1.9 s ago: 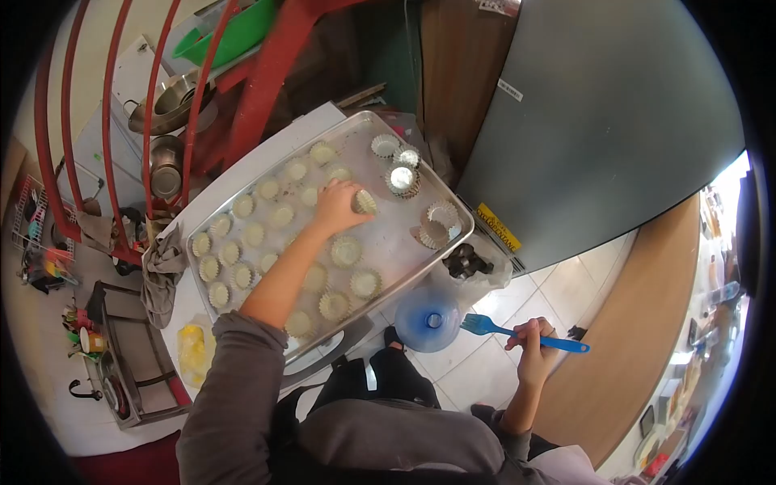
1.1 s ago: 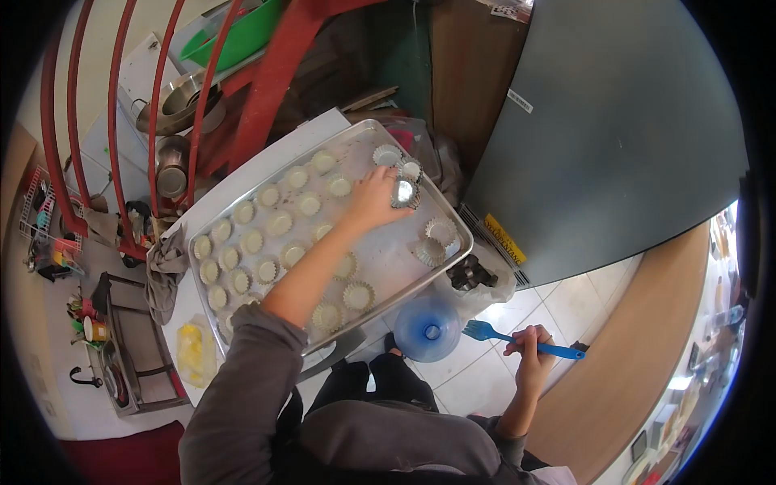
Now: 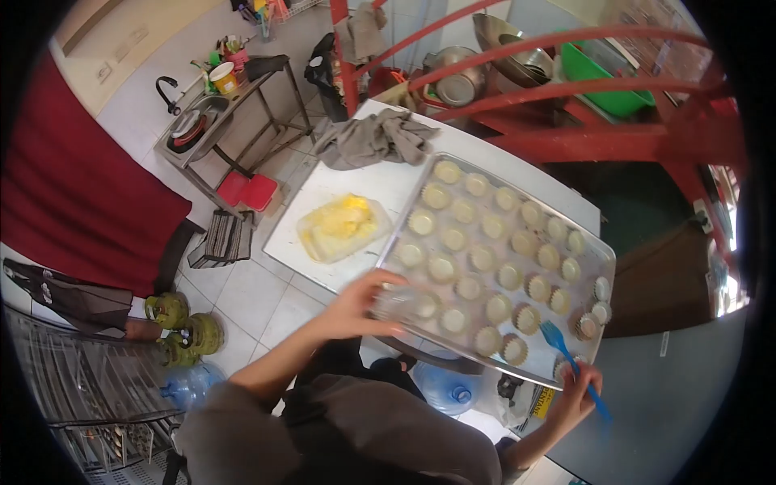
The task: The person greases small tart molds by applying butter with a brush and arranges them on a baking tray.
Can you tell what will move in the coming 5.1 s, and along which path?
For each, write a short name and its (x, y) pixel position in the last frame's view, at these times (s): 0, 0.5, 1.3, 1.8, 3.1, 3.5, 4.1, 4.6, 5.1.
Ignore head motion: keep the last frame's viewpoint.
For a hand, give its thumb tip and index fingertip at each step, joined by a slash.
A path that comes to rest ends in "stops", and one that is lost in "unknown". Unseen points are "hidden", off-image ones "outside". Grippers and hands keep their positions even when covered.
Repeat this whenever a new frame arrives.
blue pastry brush: (575, 367) (360, 187) (383, 185) (290, 218) (308, 221) (303, 225) (299, 303) (259, 483) outside
fluted metal tart mold: (394, 303) (253, 234) (296, 213) (317, 217) (318, 237) (323, 236) (333, 288) (323, 414) (296, 460)
left hand: (399, 334)/(404, 285) (244, 235)/(241, 207) (274, 216)/(277, 180) (291, 219)/(296, 179) (286, 244)/(304, 199) (283, 199)/(321, 204) (304, 244)/(340, 276) (310, 403)/(319, 436) (283, 473)/(289, 483)
right hand: (586, 370)/(581, 372) (352, 190)/(357, 189) (400, 173)/(394, 180) (287, 224)/(282, 206) (306, 217)/(303, 210) (298, 223)/(292, 213) (297, 292)/(292, 283) (267, 470)/(262, 471) outside

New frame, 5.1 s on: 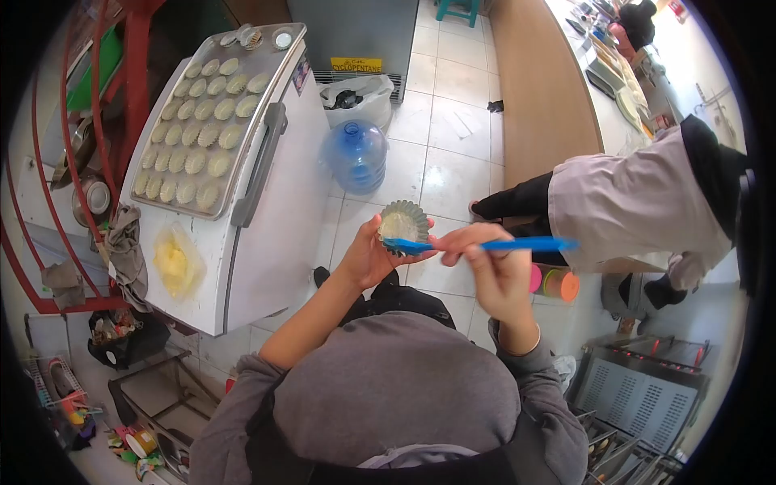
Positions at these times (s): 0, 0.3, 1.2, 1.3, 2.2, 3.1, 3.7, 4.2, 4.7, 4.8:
blue pastry brush: (480, 246) (493, 260) (480, 237) (464, 233) (360, 125) (353, 14) (396, 1) (448, 1) (464, 2) (461, 11)
fluted metal tart mold: (403, 227) (412, 237) (385, 229) (383, 227) (322, 135) (313, 60) (365, 32) (398, 39) (412, 43) (413, 41)
left hand: (373, 207)/(419, 210) (383, 223)/(429, 220) (374, 236)/(380, 204) (371, 238)/(379, 199) (304, 134)/(319, 112) (292, 52)/(315, 53) (342, 21)/(369, 27) (377, 28)/(406, 32) (393, 28)/(421, 37) (394, 26)/(417, 36)
right hand: (464, 245)/(455, 242) (478, 260)/(466, 260) (466, 228)/(455, 232) (448, 224)/(438, 228) (342, 137)/(337, 128) (334, 23)/(329, 19) (381, 3)/outside (431, 4)/outside outside (449, 10)/(446, 7)

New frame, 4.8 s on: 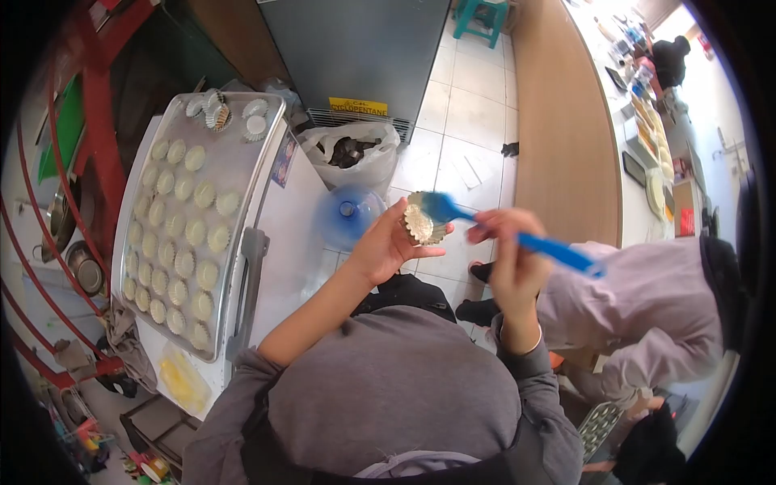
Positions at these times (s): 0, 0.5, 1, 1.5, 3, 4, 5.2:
blue pastry brush: (512, 236) (492, 212) (412, 169) (344, 101) (356, 68) (135, 383) (125, 379)
fluted metal tart mold: (424, 218) (392, 201) (341, 205) (229, 174) (219, 160) stops
fluted metal tart mold: hidden hidden (250, 128) (250, 128) (241, 120) (203, 429) (168, 416)
left hand: (398, 194)/(431, 200) (386, 196)/(388, 173) (331, 207)/(325, 180) (230, 178)/(212, 160) (250, 116)/(221, 105) (208, 429)/(191, 432) (178, 420)/(157, 421)
right hand: (492, 225)/(489, 215) (462, 208)/(460, 205) (394, 172)/(385, 177) (341, 92)/(335, 104) (357, 57)/(353, 67) (139, 386)/(138, 386) (116, 372)/(122, 376)

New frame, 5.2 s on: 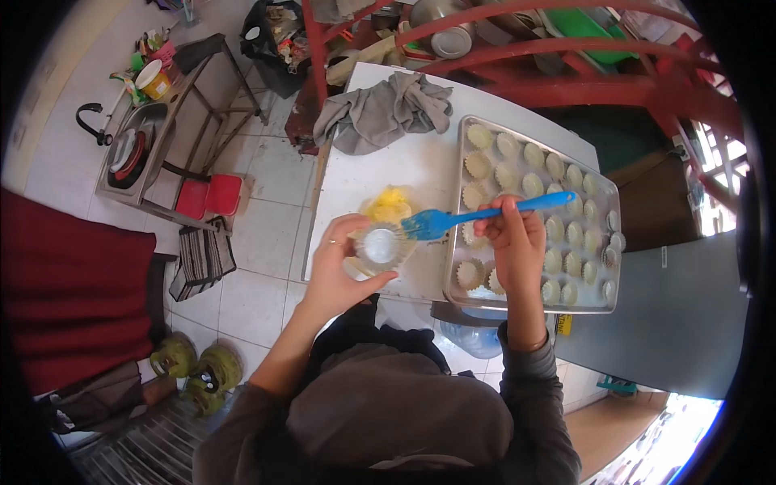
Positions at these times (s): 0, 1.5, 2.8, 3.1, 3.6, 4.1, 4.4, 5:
blue pastry brush: (489, 212) (542, 314) (529, 313) (520, 324) (524, 344) (529, 304) (506, 297) (439, 263)
fluted metal tart mold: (381, 246) (481, 259) (473, 271) (476, 279) (475, 292) (460, 296) (433, 286) (370, 239)
left hand: (386, 273)/(367, 220) (457, 245)/(478, 242) (457, 287)/(466, 249) (452, 293)/(468, 253) (443, 289)/(465, 253) (415, 289)/(454, 265) (397, 287)/(423, 254) (340, 219)/(386, 211)
right hand: (507, 203)/(490, 204) (526, 308)/(529, 299) (512, 303)/(520, 298) (502, 315)/(508, 308) (506, 331)/(507, 327) (515, 301)/(506, 298) (489, 294)/(483, 294) (427, 243)/(429, 236)

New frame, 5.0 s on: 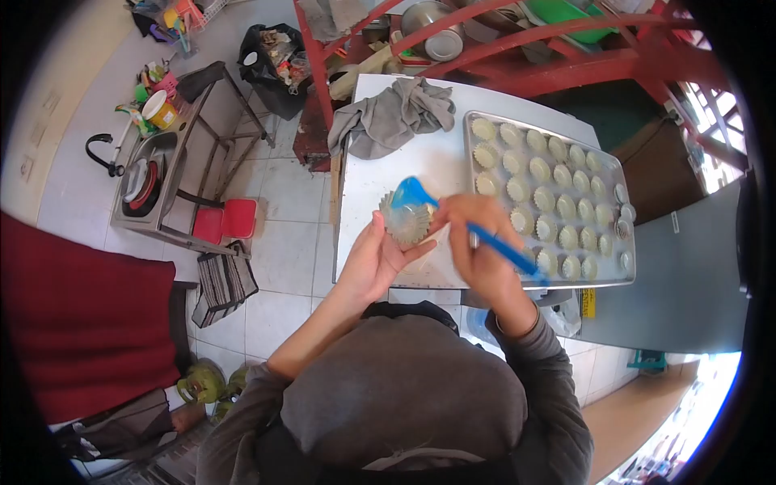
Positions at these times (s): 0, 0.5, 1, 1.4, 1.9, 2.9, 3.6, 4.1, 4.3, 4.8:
blue pastry brush: (470, 228) (466, 253) (497, 240) (475, 223) (480, 235) (448, 232) (447, 236) (547, 282) (637, 324) (656, 359)
fluted metal tart mold: (405, 218) (409, 223) (400, 226) (388, 226) (384, 217) (384, 209) (380, 210) (466, 239) (545, 261) (611, 261)
left hand: (373, 207)/(413, 197) (397, 227)/(402, 199) (375, 231)/(400, 203) (335, 215)/(403, 197) (343, 216)/(397, 192) (362, 209)/(383, 181) (359, 192)/(392, 194) (459, 226)/(473, 219) (551, 255)/(554, 237) (617, 273)/(615, 254)
right hand: (457, 213)/(459, 204) (449, 245)/(453, 236) (461, 239)/(462, 231) (447, 217)/(436, 212) (460, 232)/(456, 227) (431, 223)/(431, 214) (415, 223)/(414, 211) (535, 272)/(540, 264) (639, 317)/(633, 310) (661, 358)/(655, 354)

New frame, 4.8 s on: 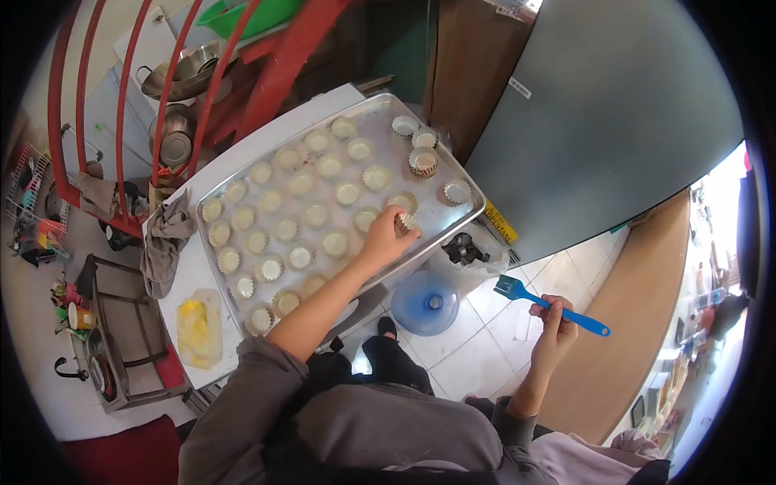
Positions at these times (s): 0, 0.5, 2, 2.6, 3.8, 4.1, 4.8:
blue pastry brush: (552, 307) (553, 283) (548, 284) (551, 292) (547, 296) (541, 277) (162, 315)
fluted metal tart mold: (404, 224) (410, 229) (419, 233) stops
fluted metal tart mold: (456, 193) (456, 193) (456, 193) (462, 193) (454, 177) (381, 212) (181, 384)
left hand: (418, 234)/(405, 212) (416, 242)/(410, 210) (401, 236)/(427, 216) (456, 208)/(460, 182) (453, 197)/(458, 171) (396, 233)/(386, 190) (191, 389)/(172, 379)
right hand: (559, 303)/(548, 299) (559, 278)/(547, 277) (552, 278)/(542, 279) (555, 286)/(546, 286) (553, 290)/(543, 290) (555, 273)/(542, 271) (163, 319)/(162, 316)

